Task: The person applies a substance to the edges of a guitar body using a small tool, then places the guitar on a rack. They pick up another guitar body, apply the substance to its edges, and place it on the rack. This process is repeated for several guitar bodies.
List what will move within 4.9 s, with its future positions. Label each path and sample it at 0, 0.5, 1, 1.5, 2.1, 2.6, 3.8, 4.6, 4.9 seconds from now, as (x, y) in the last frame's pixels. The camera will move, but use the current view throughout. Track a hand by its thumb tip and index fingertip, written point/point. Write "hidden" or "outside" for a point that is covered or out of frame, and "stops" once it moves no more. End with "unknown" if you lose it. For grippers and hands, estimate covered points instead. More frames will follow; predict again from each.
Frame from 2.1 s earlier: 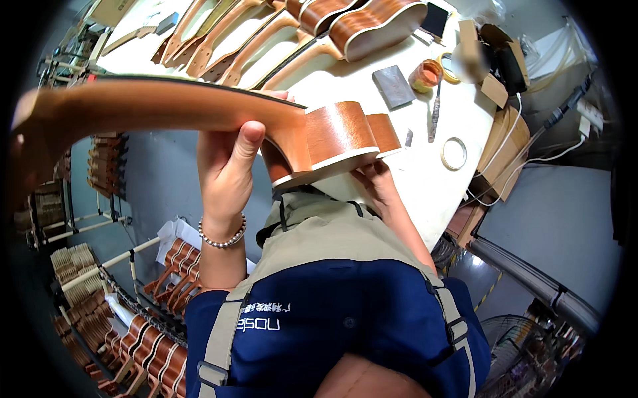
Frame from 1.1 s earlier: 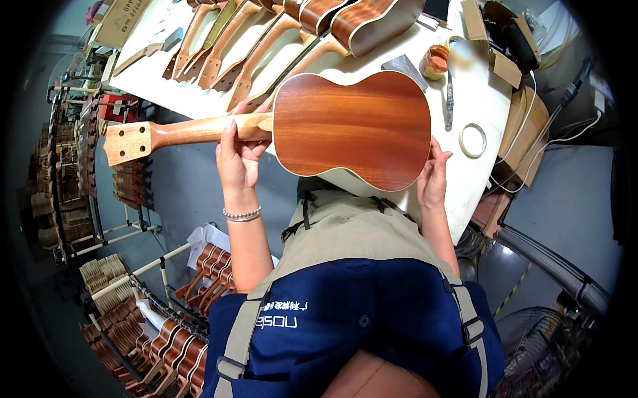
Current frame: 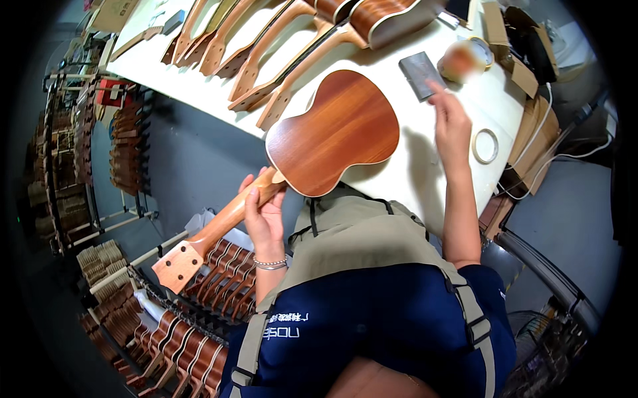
brown wooden ukulele: (317, 146) (322, 163) (327, 146) (327, 145) (327, 143) (327, 145) (320, 148) stops
scraping knife with wrapped handle: (421, 127) (356, 152) (342, 156) (344, 161) (342, 152) (343, 160) (342, 139) (347, 137) (354, 149)
left hand: (253, 188)/(250, 175) (271, 208)/(265, 197) (273, 208)/(265, 198) (273, 207)/(265, 197) (272, 205)/(265, 195) (269, 201)/(264, 190) (263, 190)/(262, 180) (262, 188)/(260, 178) (261, 186)/(259, 173)
right hand: (435, 100)/(430, 83) (336, 158)/(320, 137) (315, 166)/(297, 147) (323, 166)/(303, 146) (319, 162)/(296, 145) (325, 163)/(305, 148) (321, 158)/(300, 153) (326, 156)/(303, 156) (357, 156)/(338, 144)

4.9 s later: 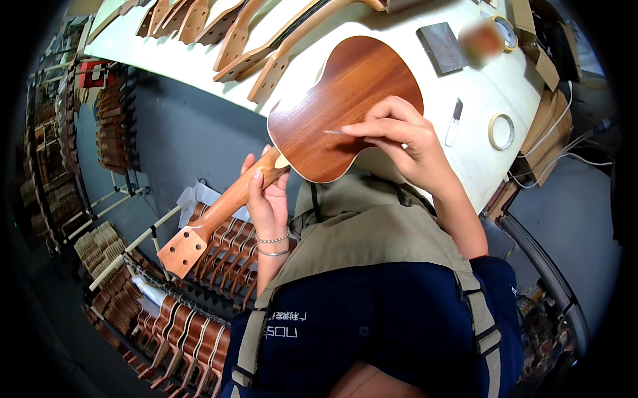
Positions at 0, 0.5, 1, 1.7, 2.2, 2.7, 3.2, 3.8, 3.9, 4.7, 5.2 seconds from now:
brown wooden ukulele: (321, 127) (317, 129) (314, 128) (314, 122) (313, 124) (296, 121) (292, 120) (291, 120) (293, 119) (315, 117) (309, 119)
scraping knife with wrapped handle: (371, 137) (444, 132) (438, 131) (445, 134) (448, 138) (447, 139) (459, 145) (454, 140) (447, 128) (434, 133) (467, 108)
left hand: (256, 171)/(252, 155) (256, 166)/(251, 148) (250, 166)/(246, 149) (241, 165)/(247, 150) (244, 167)/(245, 151) (242, 158)/(243, 142) (236, 157)/(237, 142) (233, 154)/(234, 138) (232, 154)/(233, 138) (233, 157)/(233, 140) (227, 160)/(226, 142)
right hand: (371, 142)/(351, 129) (445, 104)/(437, 101) (435, 110)/(427, 109) (438, 112)/(430, 110) (437, 118)/(430, 114) (422, 133)/(416, 122) (428, 140)/(417, 128) (431, 133)/(420, 121) (433, 117)/(423, 110) (434, 109)/(426, 101) (459, 95)/(457, 90)

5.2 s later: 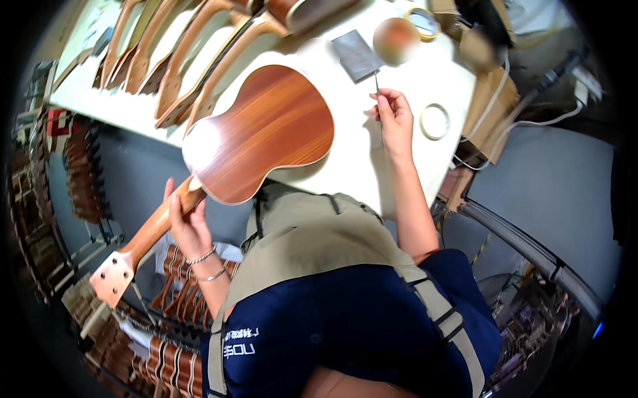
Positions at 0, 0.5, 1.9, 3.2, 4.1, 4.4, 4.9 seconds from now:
brown wooden ukulele: (239, 149) (234, 139) (237, 132) (239, 146) (253, 143) (252, 147) (234, 158)
scraping knife with wrapped handle: (380, 107) (411, 85) stops
white masking tape roll: (435, 121) hidden (310, 128) (218, 33) (301, 42) (353, 26) (243, 155)
left hand: (172, 196)/(171, 180) (116, 165)/(132, 152) (257, 132)/(238, 133) (153, 169)/(141, 143) (147, 169)/(124, 142) (154, 172)/(131, 148) (228, 169)/(206, 139)
right hand: (379, 97)/(378, 93) (432, 99)/(437, 98) (283, 136)/(276, 123) (200, 139)/(191, 107) (249, 107)/(263, 91) (293, 65)/(311, 32) (243, 176)/(214, 140)

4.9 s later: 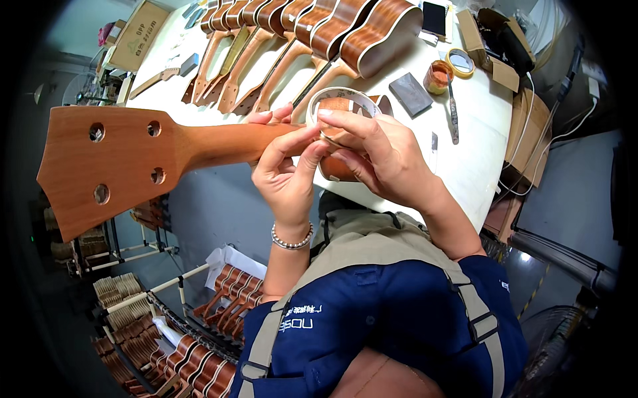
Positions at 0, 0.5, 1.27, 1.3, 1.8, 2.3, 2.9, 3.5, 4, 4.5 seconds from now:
brown wooden ukulele: (329, 139) (324, 142) (318, 143) (320, 143) (305, 163) (302, 173) (304, 168) (308, 161) (322, 178) (333, 179)
white masking tape roll: (344, 116) (354, 117) (312, 66) (320, 63) (421, 151) (410, 138) (410, 119) (478, 163) stops
left hand: (324, 145)/(312, 126) (320, 141)/(313, 140) (247, 148)/(254, 120) (249, 146)/(251, 118) (236, 191)/(219, 182) (247, 199)/(231, 192) (243, 195)/(225, 187) (235, 183)/(200, 198) (230, 196)/(220, 178) (237, 199)/(219, 179)
right hand: (333, 152)/(327, 112) (334, 142)/(333, 135) (292, 124)/(296, 113) (295, 120)/(300, 111) (395, 168)/(397, 167) (383, 163)/(385, 158) (378, 163)/(390, 137) (451, 157)/(464, 138) (396, 193)/(398, 155) (410, 189)/(408, 160)

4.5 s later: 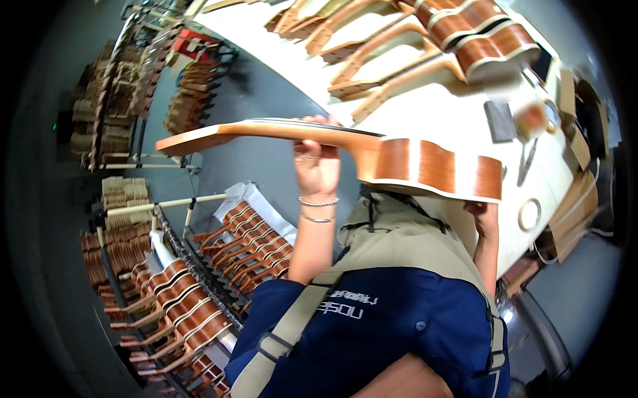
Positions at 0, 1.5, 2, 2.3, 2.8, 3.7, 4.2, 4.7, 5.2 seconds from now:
brown wooden ukulele: (409, 167) (344, 171) (245, 231) (217, 247) (130, 256) (154, 267) hidden hidden hidden
brown wooden ukulele: (483, 58) (483, 58) (483, 58) (483, 58) (483, 58) (483, 58) (483, 58) (483, 58) (474, 49)
brown wooden ukulele: (461, 28) (461, 28) (461, 28) (461, 28) (461, 28) (461, 28) (461, 28) (461, 28) (448, 24)
left hand: (311, 149)/(296, 119) (210, 178)/(226, 154) (195, 205)/(193, 200) (176, 223)/(173, 225) (101, 274)/(99, 280) (124, 279)/(123, 304) (157, 186)/(141, 202) (191, 127)/(175, 126) (200, 138)/(187, 134)
right hand: (464, 208)/(473, 179) (456, 173)/(432, 180) (408, 174)/(397, 189) (388, 165)/(381, 178) (301, 161)/(305, 169) (276, 171)/(282, 175) (274, 159)/(278, 165) (425, 79)/(423, 66) (413, 79)/(412, 77)

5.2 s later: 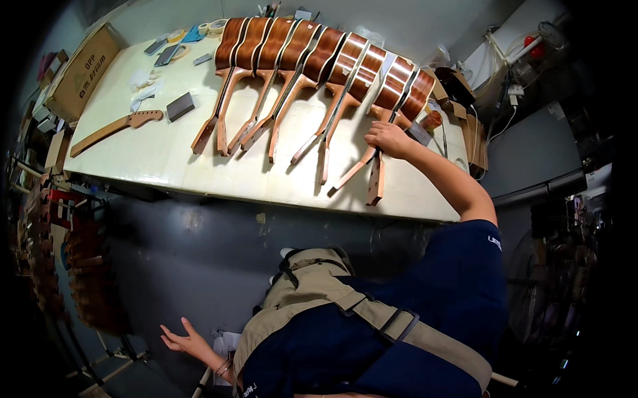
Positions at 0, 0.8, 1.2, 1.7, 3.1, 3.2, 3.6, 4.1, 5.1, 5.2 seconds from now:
scraping knife with wrapped handle: (445, 141) (445, 141) (445, 141) (445, 141) (419, 170) (419, 171) (427, 170) stops
brown wooden ukulele: (412, 104) (404, 143) (400, 131) (407, 132) stops
brown wooden ukulele: (390, 94) (377, 131) (390, 123) (386, 117) (396, 137) stops
left hand: (181, 320)/(160, 324) (311, 257)/(301, 238) (355, 227)/(349, 213) (365, 210)/(362, 192) (400, 213)/(394, 208) stops
right hand: (375, 144)/(374, 142) (351, 210)/(348, 205) (361, 194)/(362, 192) (442, 141)/(453, 131) (414, 174)/(406, 159) (413, 174)/(405, 160) (419, 174)/(409, 162) (418, 169)/(406, 157) stops

